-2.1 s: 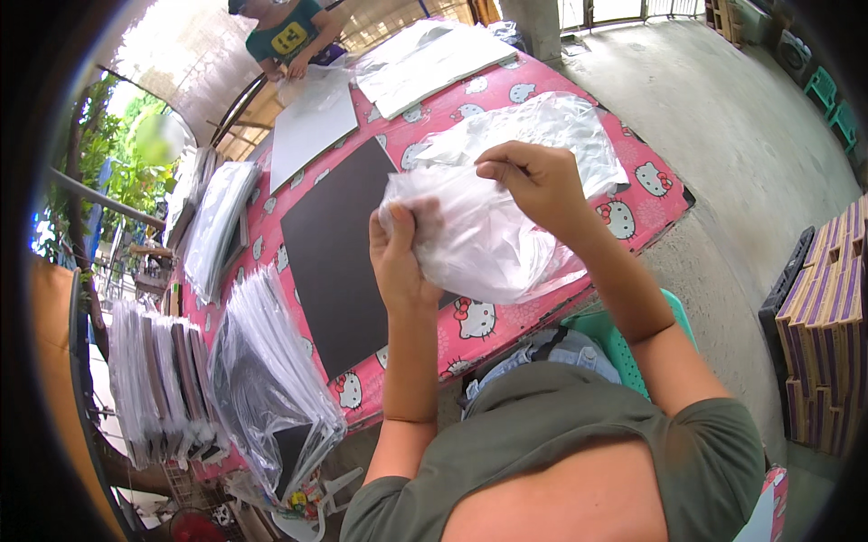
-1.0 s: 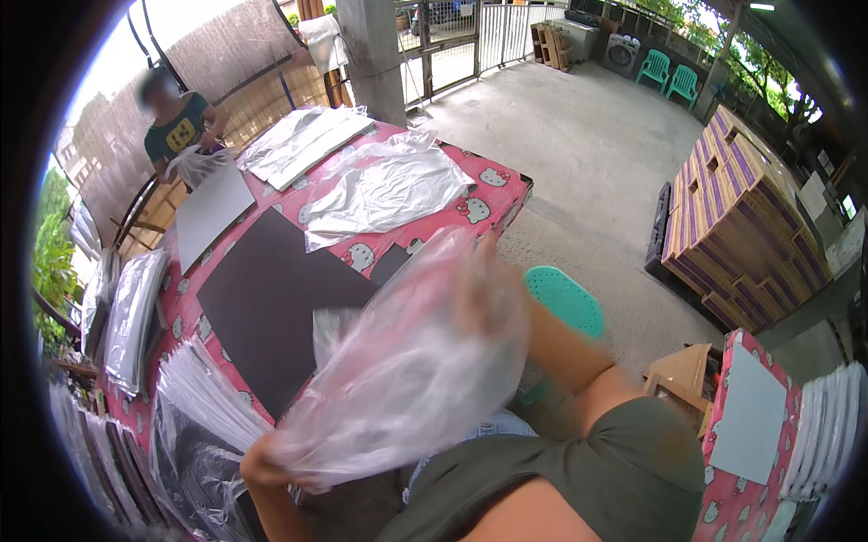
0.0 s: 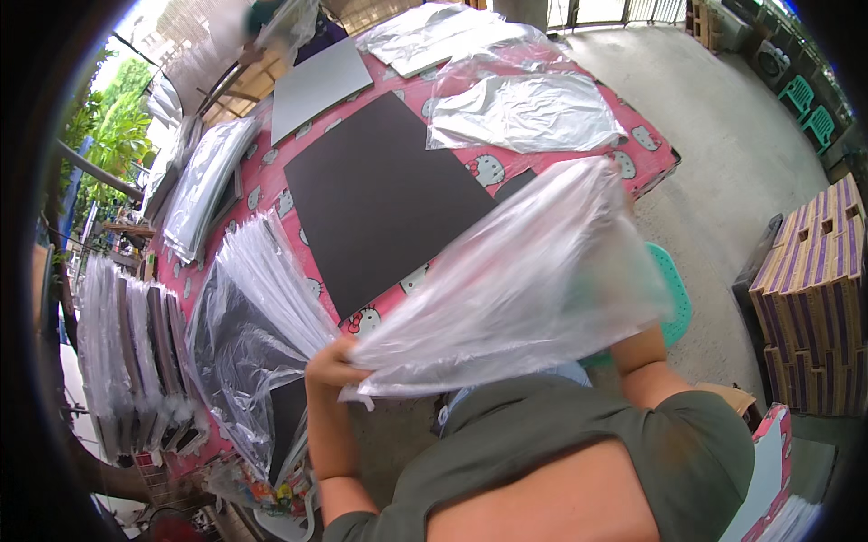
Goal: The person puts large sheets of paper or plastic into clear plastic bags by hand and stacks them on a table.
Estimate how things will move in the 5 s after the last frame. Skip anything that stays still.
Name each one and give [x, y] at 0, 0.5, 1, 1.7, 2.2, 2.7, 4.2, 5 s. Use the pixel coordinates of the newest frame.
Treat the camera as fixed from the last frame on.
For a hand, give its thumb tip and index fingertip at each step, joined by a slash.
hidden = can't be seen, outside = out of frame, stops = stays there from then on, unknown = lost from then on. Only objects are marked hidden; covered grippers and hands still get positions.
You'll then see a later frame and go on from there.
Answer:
clear plastic bag: [509, 291] [447, 268] [429, 280] [484, 355] [288, 5] [315, 65] [293, 283] [254, 378]
large black-and-white sheet: [380, 196] [380, 196] [381, 187] [432, 254] [343, 130] [336, 115] [291, 293] [254, 379]
left hand: [364, 364]/[373, 347] [282, 313]/[292, 298] [343, 305]/[343, 313] [373, 402]/[368, 392] [143, 191]/[156, 168] [232, 193]/[211, 192] [256, 448]/[251, 436] [275, 454]/[260, 467]
right hand: [574, 209]/[554, 212] [557, 181]/[552, 187] [504, 209]/[505, 204] [582, 284]/[576, 263] outside [442, 21]/outside [463, 329]/[451, 321] [350, 338]/[315, 299]

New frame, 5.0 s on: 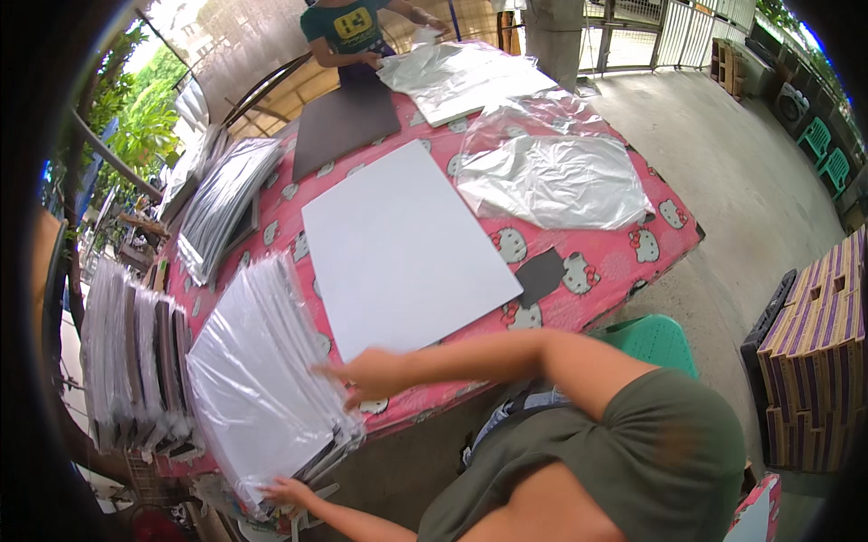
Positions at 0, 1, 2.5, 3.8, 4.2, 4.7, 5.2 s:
clear plastic bag: hidden [510, 186] [420, 422] [474, 433] [430, 447] [433, 445] [450, 419]
left hand: [270, 470]/[254, 480] [461, 197]/[460, 189] [316, 403]/[328, 387] [361, 448]/[361, 433] [289, 435]/[305, 401] [325, 456]/[345, 444] [322, 432]/[345, 412]
right hand: [361, 394]/[331, 351] [520, 222]/[510, 176] [411, 337]/[370, 291] [549, 363]/[536, 345] [559, 428]/[551, 419] [553, 402]/[541, 389] [570, 383]/[556, 378]

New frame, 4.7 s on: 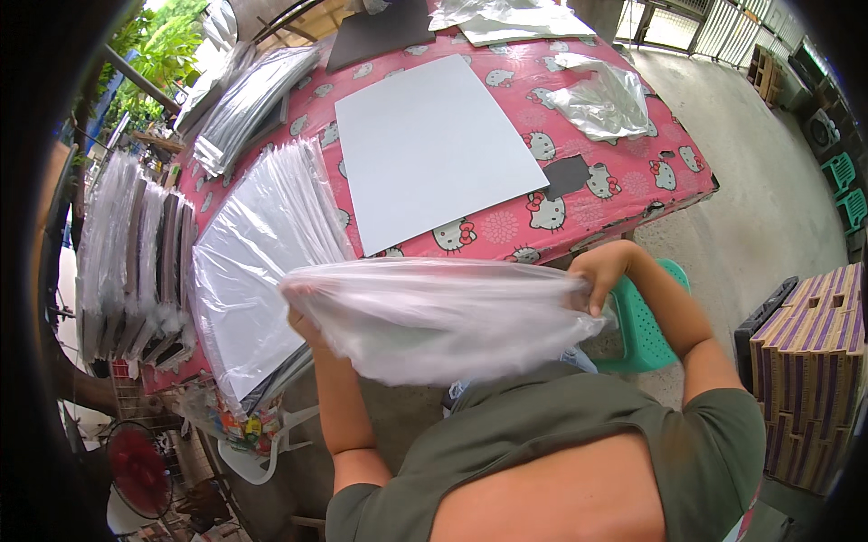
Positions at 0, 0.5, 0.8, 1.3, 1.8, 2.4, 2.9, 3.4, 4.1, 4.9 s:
clear plastic bag: [448, 314] [465, 298] [528, 273] [452, 224] [502, 342] [384, 27] [371, 24] [390, 81] [439, 241] [295, 247]
large black-and-white sheet: [434, 149] [434, 149] [434, 149] [420, 145] [461, 233] [389, 82] [375, 34] [448, 194] [439, 244] [294, 252]
left hand: [325, 323]/[351, 307] [321, 314]/[348, 292] [330, 315]/[357, 302] [371, 247]/[365, 251] [396, 362]/[394, 356] [196, 111]/[213, 96] [259, 94]/[250, 99] [332, 209]/[296, 179] [379, 364]/[374, 350] [245, 376]/[246, 367]
right hand: [570, 283]/[557, 272] [582, 275]/[568, 271] [601, 222]/[598, 213] [541, 182]/[550, 176] [597, 286]/[589, 278] outside outside [538, 117]/[522, 89] [597, 303]/[579, 282] [450, 281]/[441, 271]

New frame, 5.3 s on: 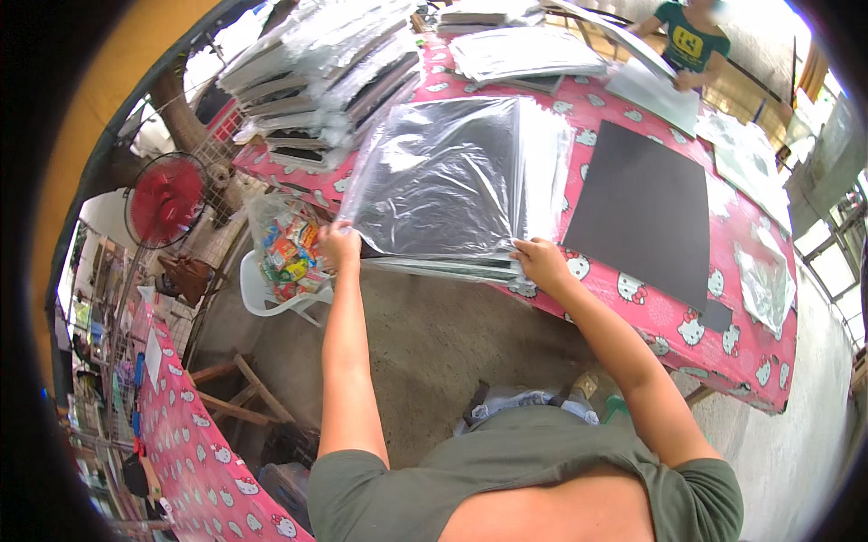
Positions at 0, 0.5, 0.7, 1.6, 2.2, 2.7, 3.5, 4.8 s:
bunch of clear plastic bags: [764, 278] [764, 278] [764, 278] [770, 276] [793, 268] [820, 251] [760, 278] [808, 273]
left hand: [340, 232]/[341, 226] [743, 477]/[785, 437] [778, 435]/[800, 411] [832, 269]/[824, 274] [773, 252]/[769, 249] [740, 196]/[743, 200] [705, 225]/[700, 216] [801, 212]/[798, 207]
right hand: [509, 252]/[509, 243] [552, 279]/[557, 254] [654, 280]/[658, 269] [742, 257]/[745, 260] [819, 241]/[818, 247] unknown

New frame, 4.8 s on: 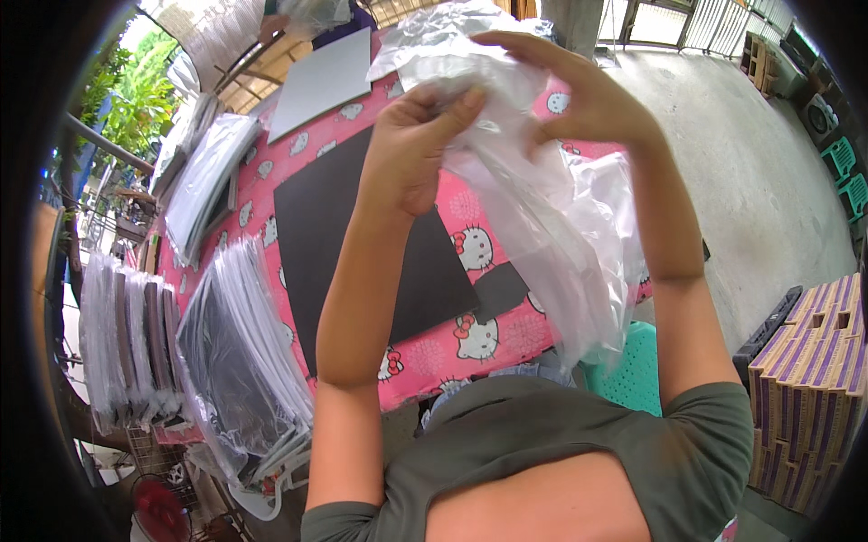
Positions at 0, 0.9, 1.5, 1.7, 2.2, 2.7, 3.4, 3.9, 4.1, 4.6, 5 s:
bunch of clear plastic bags: [549, 217] [507, 179] [493, 194] [483, 159] [560, 139] [537, 192] stops
clear plastic bag: hidden hidden [711, 12] [684, 1] [739, 171] [720, 186] [501, 113] [366, 213] [371, 223] [288, 336] [305, 408]
clear plastic bag: hidden hidden [745, 26] [702, 11] [759, 183] [732, 195] [532, 121] [796, 180] [599, 59] [478, 250] [478, 250]
left hand: [468, 94]/[468, 83] [343, 94]/[353, 83] [331, 137]/[345, 134] [350, 26]/[364, 24] [538, 241]/[564, 244] [574, 236]/[581, 151] [413, 89]/[451, 87] [237, 277]/[261, 260] [253, 259]/[270, 246] [257, 345]/[276, 323] [245, 405]/[248, 404]
right hand: [533, 132]/[501, 42] [510, 40]/[515, 37] [801, 90]/[818, 99] [746, 75]/[759, 69] [795, 223]/[800, 213] [657, 143]/[652, 128] [576, 62]/[565, 46] [841, 217]/[842, 201] [581, 183]/[580, 176] [296, 335]/[270, 303] [290, 382]/[292, 373]

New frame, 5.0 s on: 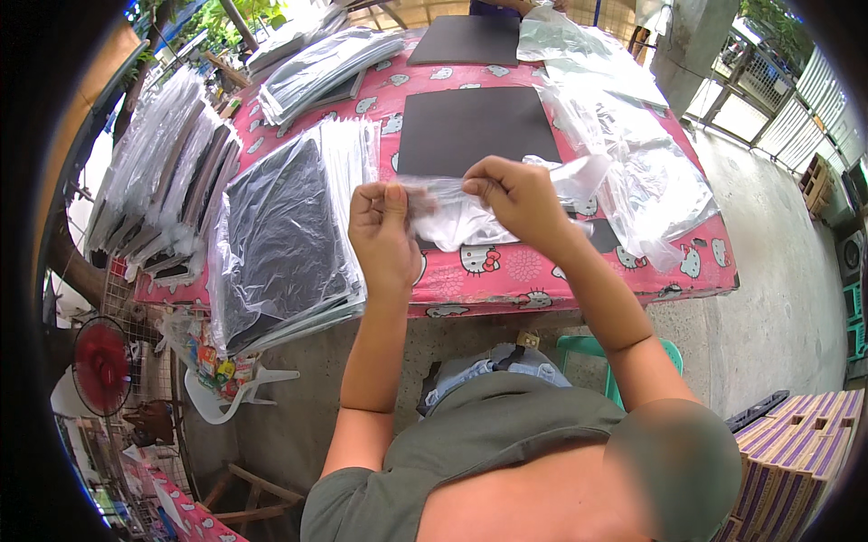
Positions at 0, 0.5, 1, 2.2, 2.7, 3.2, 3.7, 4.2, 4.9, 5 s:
large black-and-white sheet: [475, 142] [475, 142] [475, 142] [475, 142] [475, 142] [489, 160] [490, 234] [484, 100] [478, 51] [483, 51]
clear plastic bag: [468, 214] [458, 286] [429, 299] [595, 284] [543, 254] [488, 243] [487, 355] [480, 34] [478, 13] [482, 34]
left hand: [400, 186]/[398, 191] [354, 243]/[357, 241] [291, 240]/[327, 211] [439, 281]/[449, 276] [420, 260]/[433, 262] [410, 231]/[404, 239] [383, 351]/[382, 345] [219, 86]/[240, 56] [364, 81]/[363, 78] [379, 103]/[378, 98]
right hand: [469, 185]/[472, 180] [504, 314]/[497, 306] [566, 316]/[556, 318] [629, 282]/[620, 271] [638, 251]/[631, 251] [571, 237]/[578, 235] [587, 348]/[589, 333] [706, 54]/[697, 58] [598, 59]/[596, 55] [597, 93]/[593, 90]

